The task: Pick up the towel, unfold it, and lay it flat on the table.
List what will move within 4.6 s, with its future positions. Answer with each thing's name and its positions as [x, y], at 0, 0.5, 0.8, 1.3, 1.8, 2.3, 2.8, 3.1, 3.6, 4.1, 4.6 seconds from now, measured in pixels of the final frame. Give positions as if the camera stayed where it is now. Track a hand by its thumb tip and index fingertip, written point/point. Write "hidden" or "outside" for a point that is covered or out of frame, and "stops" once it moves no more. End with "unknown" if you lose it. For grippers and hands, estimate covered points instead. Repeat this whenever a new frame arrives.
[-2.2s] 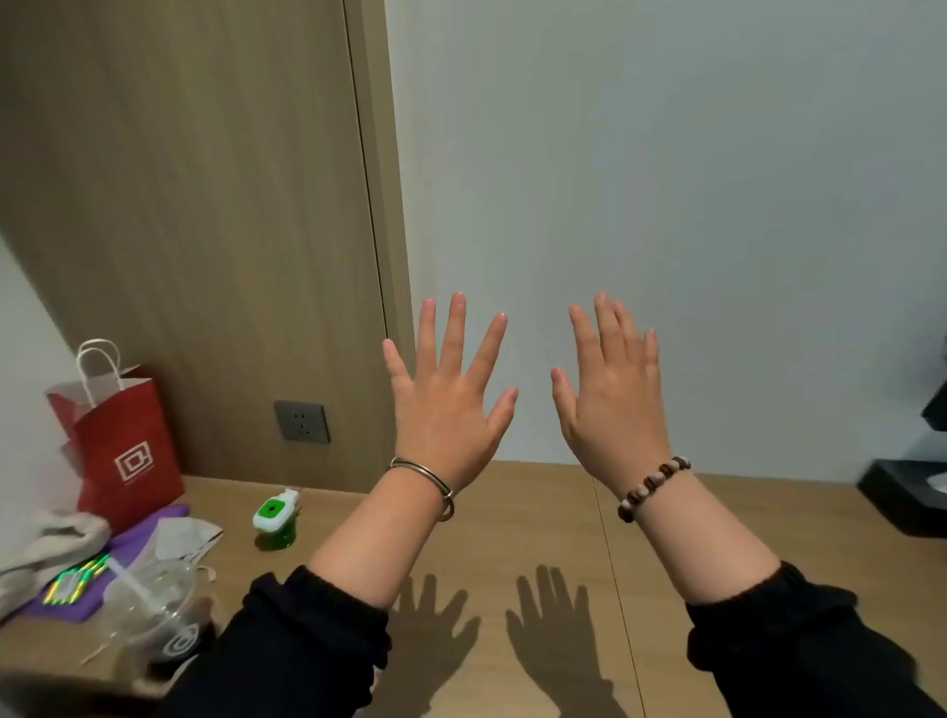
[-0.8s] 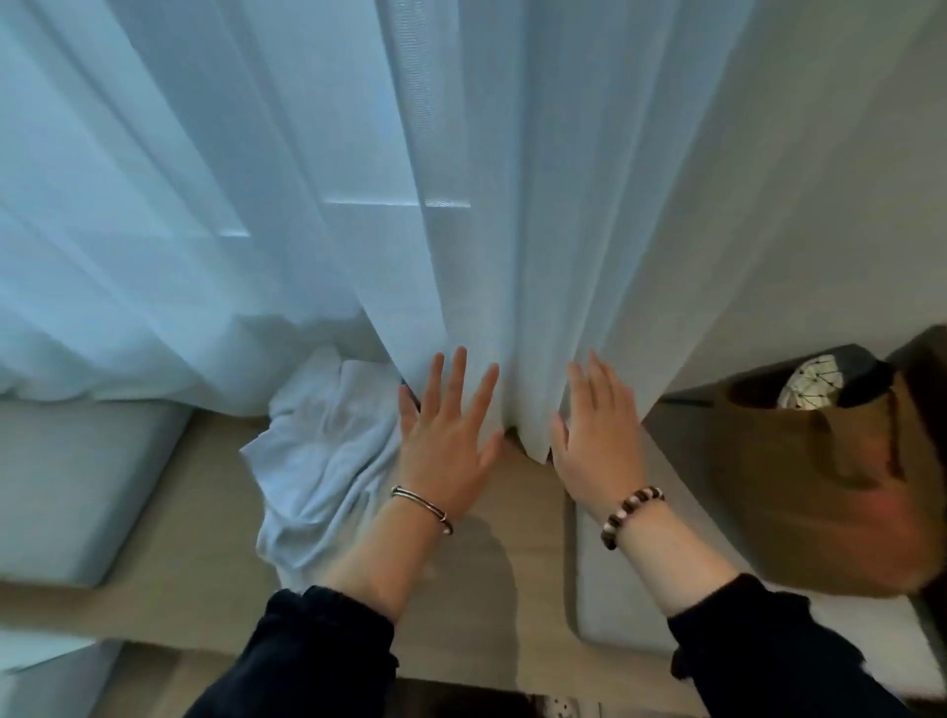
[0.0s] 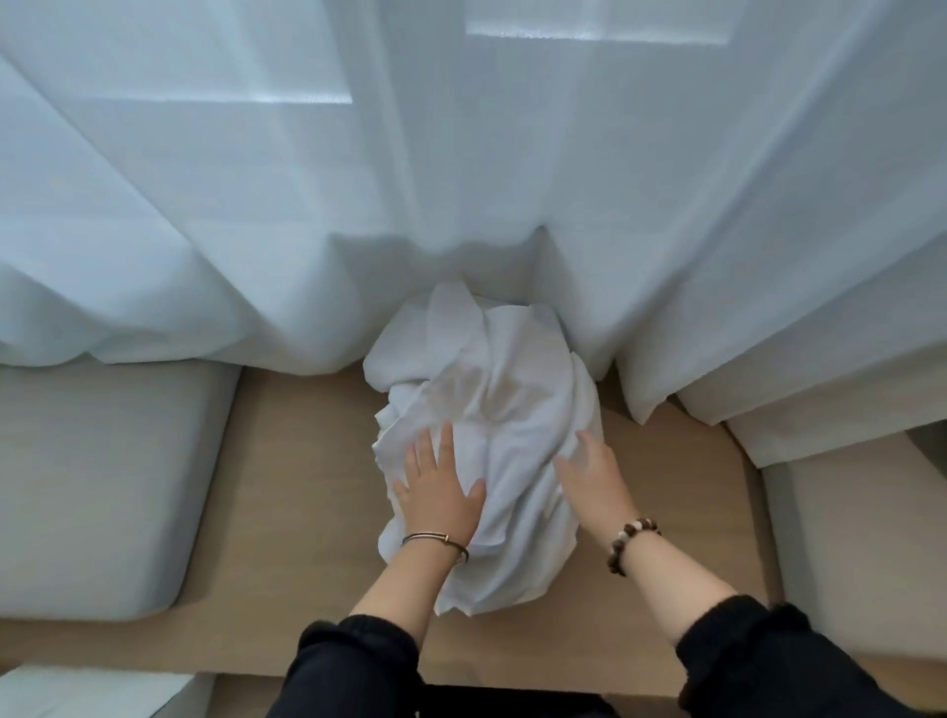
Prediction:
white towel: [496, 397] [490, 402] [506, 400] [503, 400] [545, 410] [747, 381] outside hidden hidden hidden hidden
left hand: [479, 474]/[441, 418] [453, 483]/[454, 458] [477, 448]/[479, 444] [498, 447]/[497, 456] [562, 472]/[549, 350] [757, 390]/[763, 377] outside unknown
right hand: [554, 451]/[576, 425] [537, 450]/[544, 468] [583, 444]/[591, 455] [508, 484]/[497, 401] [579, 455]/[546, 404] [844, 445]/[831, 308] outside unknown

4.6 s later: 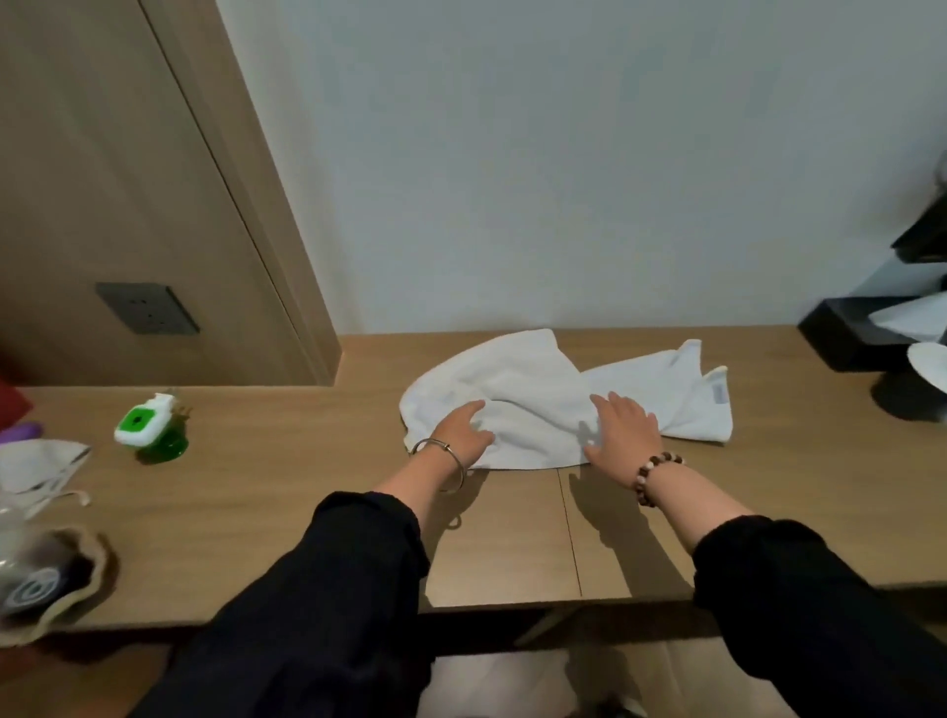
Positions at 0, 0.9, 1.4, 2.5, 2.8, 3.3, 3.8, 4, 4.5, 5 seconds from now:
white towel: [555, 403] [562, 401] [577, 434] [589, 476] [584, 464] [602, 482] [606, 466] [610, 462] [627, 471] [651, 457]
left hand: [488, 432]/[481, 398] [525, 431]/[520, 421] [517, 465]/[516, 467] [587, 521]/[567, 511] [583, 522]/[570, 522] [583, 522]/[576, 530] [592, 520]/[571, 484] [626, 520]/[610, 491] [508, 512]/[475, 482] [472, 521]/[446, 498]
right hand: [584, 440]/[592, 392] [571, 425]/[573, 412] [611, 430]/[632, 451] [636, 492]/[622, 464] [668, 446]/[659, 406] [663, 500]/[662, 465] [652, 449]/[655, 410] [664, 461]/[663, 430] [649, 465]/[642, 455] [581, 467]/[574, 432]

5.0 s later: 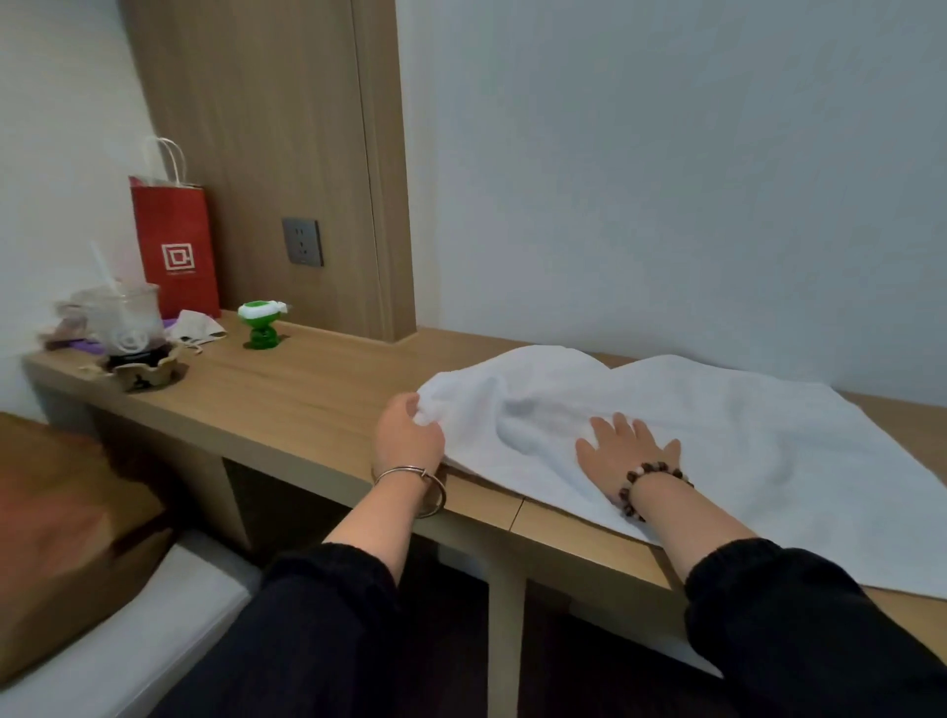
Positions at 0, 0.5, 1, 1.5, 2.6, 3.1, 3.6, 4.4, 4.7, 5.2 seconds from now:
white towel: [681, 444] [657, 432] [665, 442] [663, 446] [666, 449] [646, 443] [629, 439] [627, 457] [625, 451] [594, 447]
left hand: [428, 422]/[415, 392] [404, 406]/[413, 422] [442, 386]/[436, 390] [435, 387]/[422, 376] [446, 422]/[442, 404] [486, 395]/[480, 372] [419, 437]/[403, 404] [375, 446]/[355, 433] [340, 430]/[349, 429] [372, 428]/[390, 427]
right hand: [583, 437]/[594, 415] [610, 450]/[609, 430] [567, 429]/[579, 395] [574, 429]/[582, 404] [573, 427]/[579, 410] [548, 434]/[544, 401] [553, 432]/[549, 400] [520, 464]/[517, 438] [523, 465]/[518, 438] [521, 472]/[509, 443]

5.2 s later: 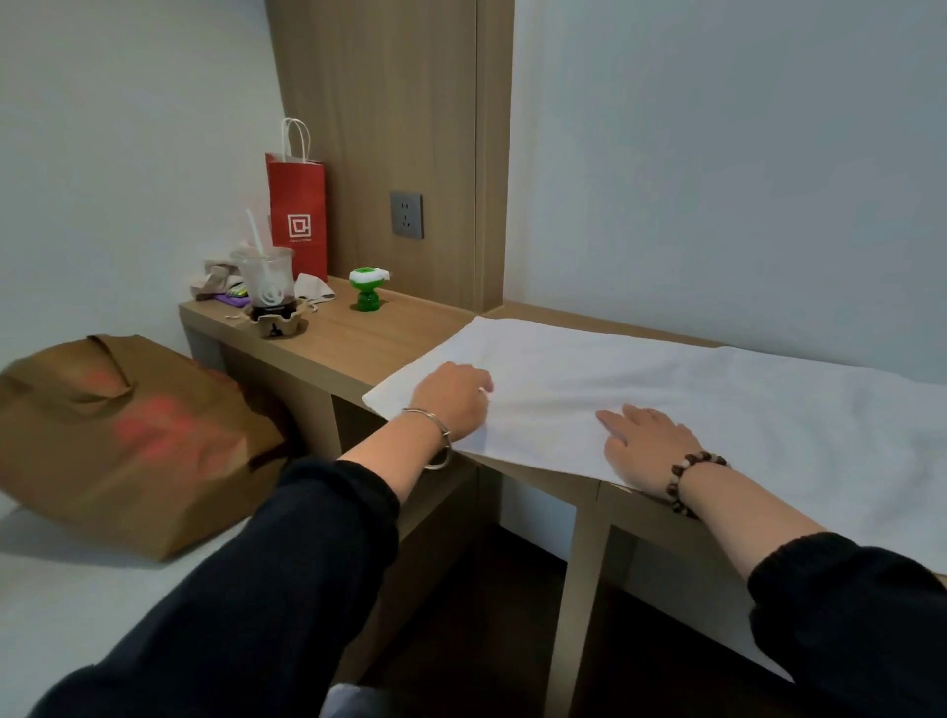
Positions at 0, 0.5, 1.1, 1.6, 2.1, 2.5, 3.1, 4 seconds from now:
white towel: [681, 422] [656, 433] [715, 443] stops
left hand: [478, 381]/[491, 383] [543, 396]/[528, 372] [652, 382]/[642, 360] [713, 423]/[707, 396] [709, 421]/[718, 403] [724, 430]/[722, 406] [726, 441]/[731, 410] [733, 443]/[738, 410]
right hand: [611, 434]/[598, 409] [664, 394]/[676, 406] [746, 390]/[763, 377] [896, 438]/[929, 428] outside outside outside [940, 430]/outside

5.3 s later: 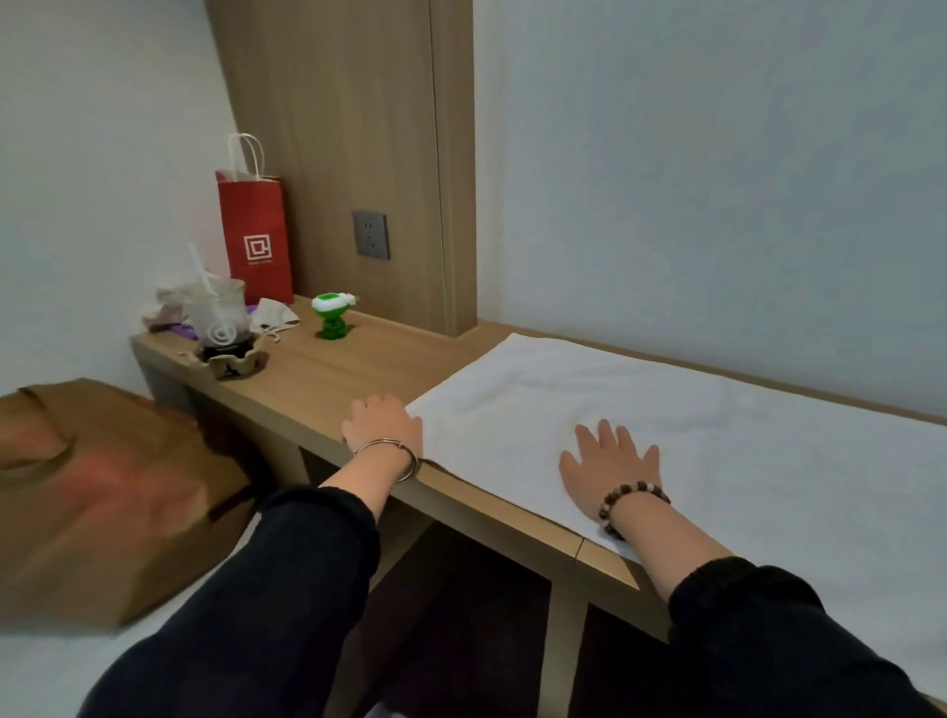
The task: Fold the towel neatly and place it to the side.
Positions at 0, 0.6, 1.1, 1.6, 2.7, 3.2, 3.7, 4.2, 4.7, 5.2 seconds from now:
white towel: [681, 466] [769, 495] [809, 523] [731, 547] [738, 573] [734, 545] [726, 477] [760, 504] [762, 559] [751, 479]
left hand: [413, 415]/[390, 416] [705, 445]/[689, 439] [725, 511]/[714, 502] [680, 490]/[655, 440] [605, 454]/[631, 444] [661, 464]/[658, 429] [633, 394]/[664, 380] [632, 344]/[680, 333] [642, 554]/[644, 505] [677, 484]/[676, 438]
right hand: [567, 446]/[580, 419] [776, 409]/[765, 404] [812, 482]/[821, 490] [810, 494]/[787, 468] [883, 506]/[873, 501] [808, 490]/[799, 451] [834, 435]/[803, 404] outside/[902, 364] [866, 648]/[859, 580] [893, 525]/[856, 480]

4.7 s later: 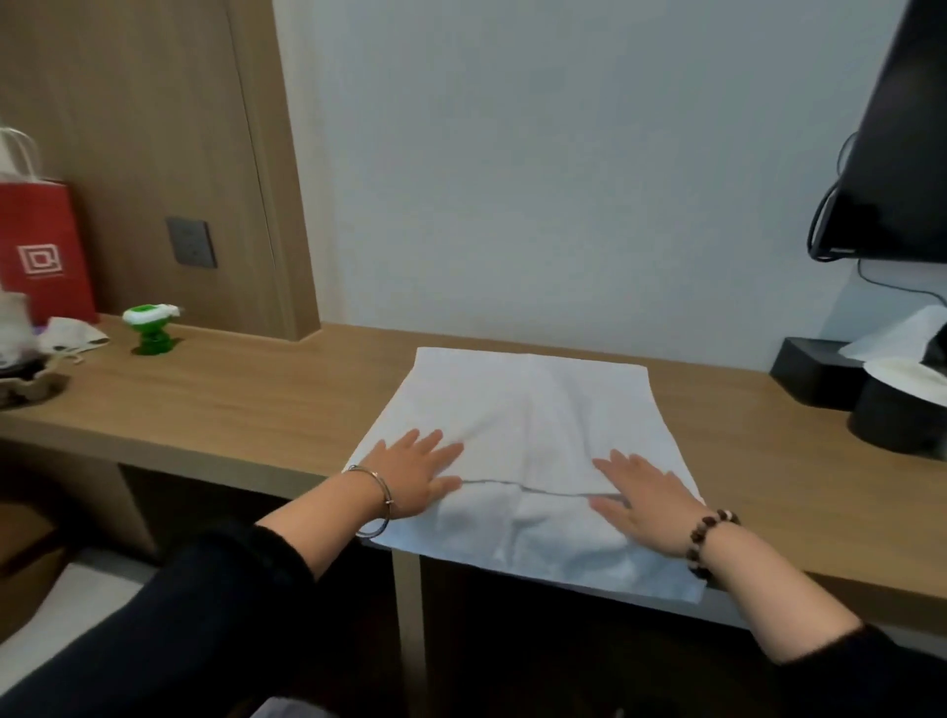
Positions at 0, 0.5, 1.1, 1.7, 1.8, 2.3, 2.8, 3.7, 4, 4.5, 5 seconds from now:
white towel: [530, 459] [533, 415] [533, 412] [541, 423] [541, 422] [550, 414] [543, 416] [529, 415] stops
left hand: [455, 478]/[458, 445] [484, 426]/[484, 394] [433, 353]/[455, 350] [450, 475]/[469, 446] [454, 476]/[474, 447] [440, 456]/[453, 429] [391, 472]/[399, 448] [392, 476]/[397, 460] [390, 476]/[394, 459] [386, 473]/[394, 453] [410, 468]/[414, 463]
right hand: [591, 500]/[594, 463] [618, 427]/[600, 404] [653, 365]/[626, 354] [632, 486]/[604, 457] [633, 486]/[606, 452] [541, 476]/[514, 452] [422, 460]/[420, 446] [416, 434]/[417, 443] [414, 439]/[412, 446] [406, 457]/[400, 459] [441, 469]/[439, 471]

